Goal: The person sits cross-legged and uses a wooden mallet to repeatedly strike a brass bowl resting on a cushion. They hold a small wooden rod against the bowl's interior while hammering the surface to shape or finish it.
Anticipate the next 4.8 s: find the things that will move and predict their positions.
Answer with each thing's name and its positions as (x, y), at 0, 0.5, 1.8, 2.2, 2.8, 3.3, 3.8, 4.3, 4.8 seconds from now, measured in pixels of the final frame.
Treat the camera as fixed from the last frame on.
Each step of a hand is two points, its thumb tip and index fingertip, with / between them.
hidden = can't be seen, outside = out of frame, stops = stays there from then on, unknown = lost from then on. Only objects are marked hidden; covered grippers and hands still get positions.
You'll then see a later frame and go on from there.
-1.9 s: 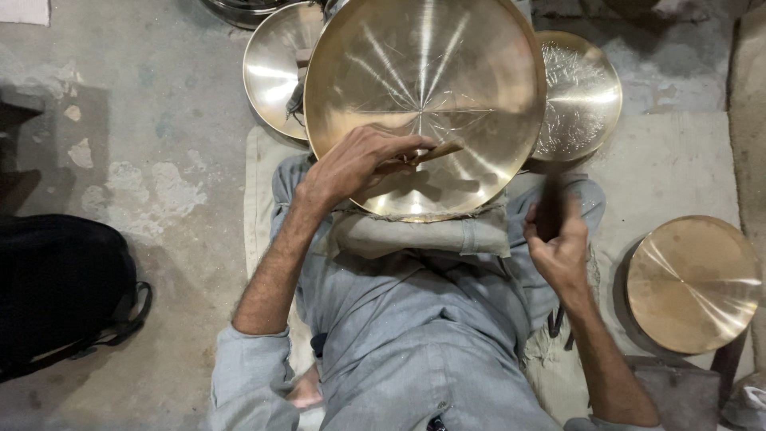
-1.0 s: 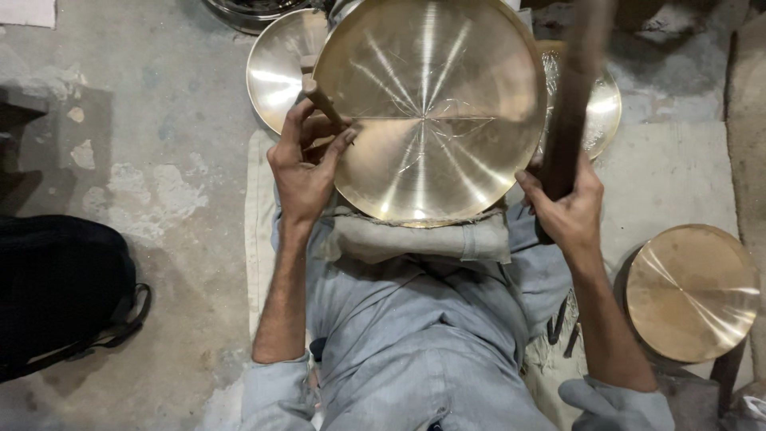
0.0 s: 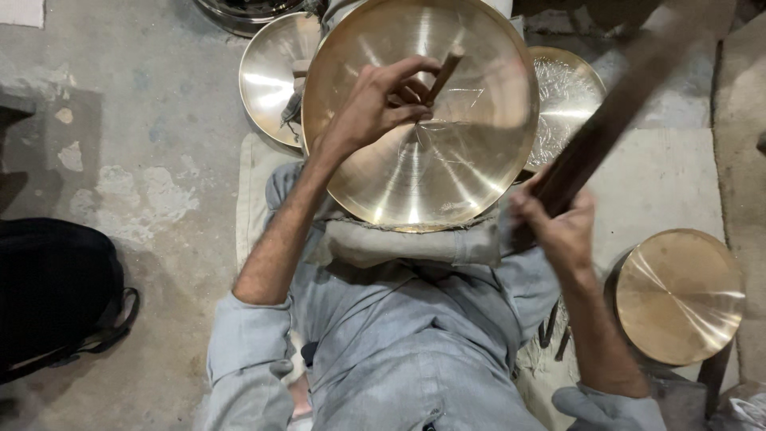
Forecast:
long wooden mallet: (610, 117) (557, 90) (610, 69) (544, 103) (546, 92) (543, 88) (537, 92) (561, 87) (570, 60)
small rod-shaped chisel: (442, 79) (457, 85) (457, 94) (454, 93) (450, 93) (444, 90) (438, 91) (431, 89) (428, 89)
left hand: (427, 106)/(440, 68) (435, 109)/(458, 70) (435, 116)/(457, 84) (433, 122)/(455, 83) (427, 119)/(447, 79) (421, 118)/(441, 80) (418, 118)/(433, 84) (415, 122)/(424, 82) (415, 122)/(422, 84)
right hand: (517, 195)/(531, 186) (554, 160)/(585, 114) (568, 150)/(592, 106) (576, 151)/(583, 104) (570, 144)/(586, 93) (580, 135)/(586, 89) (572, 122)/(571, 72) (567, 126)/(566, 71) (560, 108)/(569, 48)

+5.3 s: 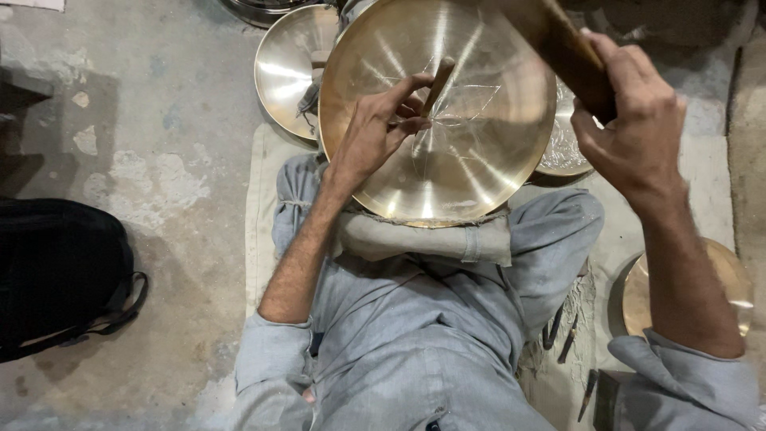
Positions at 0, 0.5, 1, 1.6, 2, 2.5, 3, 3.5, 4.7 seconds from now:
long wooden mallet: (567, 50) (545, 76) (537, 77) (529, 52) (567, 46) (551, 48) (521, 60) (526, 68) (511, 40)
small rod-shaped chisel: (437, 87) (440, 89) (438, 90) (432, 89) (430, 90) (424, 93) (420, 96) (420, 100) (413, 106)
left hand: (426, 121)/(433, 81) (426, 120)/(434, 84) (421, 121)/(431, 83) (421, 122)/(428, 82) (421, 124)/(425, 84) (419, 125)/(420, 89) (422, 131)/(417, 92) (420, 131)/(416, 91) (414, 136)/(407, 96)
right hand: (587, 96)/(595, 39) (585, 103)/(576, 46) (573, 106)/(567, 49) (568, 97)/(563, 45) (561, 97)/(568, 30) (561, 87)/(566, 38) (565, 89)/(555, 37) (562, 87)/(539, 43) (552, 72)/(540, 23)

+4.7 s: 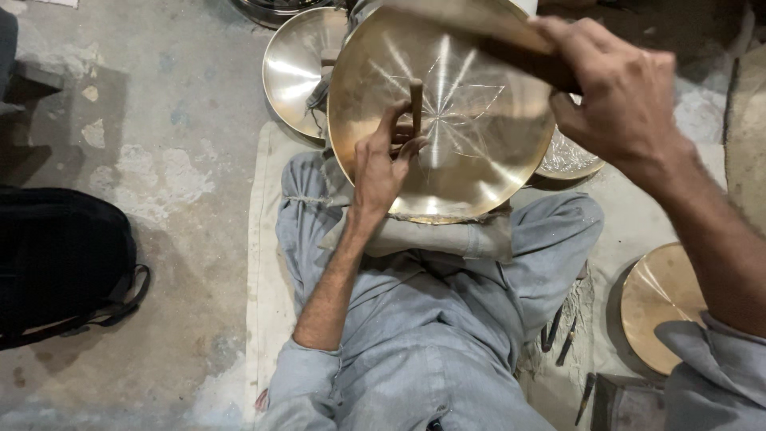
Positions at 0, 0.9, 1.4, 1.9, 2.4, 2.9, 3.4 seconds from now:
long wooden mallet: (515, 46) (519, 45) (521, 44) (507, 58) (518, 73) (516, 81) (506, 42)
small rod-shaped chisel: (416, 109) (416, 114) (414, 117) (414, 116) (411, 119) (413, 123) (411, 126)
left hand: (417, 138)/(411, 98) (419, 141)/(411, 104) (421, 140)/(411, 107) (419, 144)/(410, 109) (416, 147)/(406, 112) (416, 150)/(406, 116) (422, 152)/(407, 118)
right hand: (554, 77)/(543, 29) (552, 89)/(527, 47) (548, 77)/(530, 19) (552, 77)/(530, 28) (547, 78)/(522, 47) (542, 79)/(517, 49) (559, 82)/(533, 24)

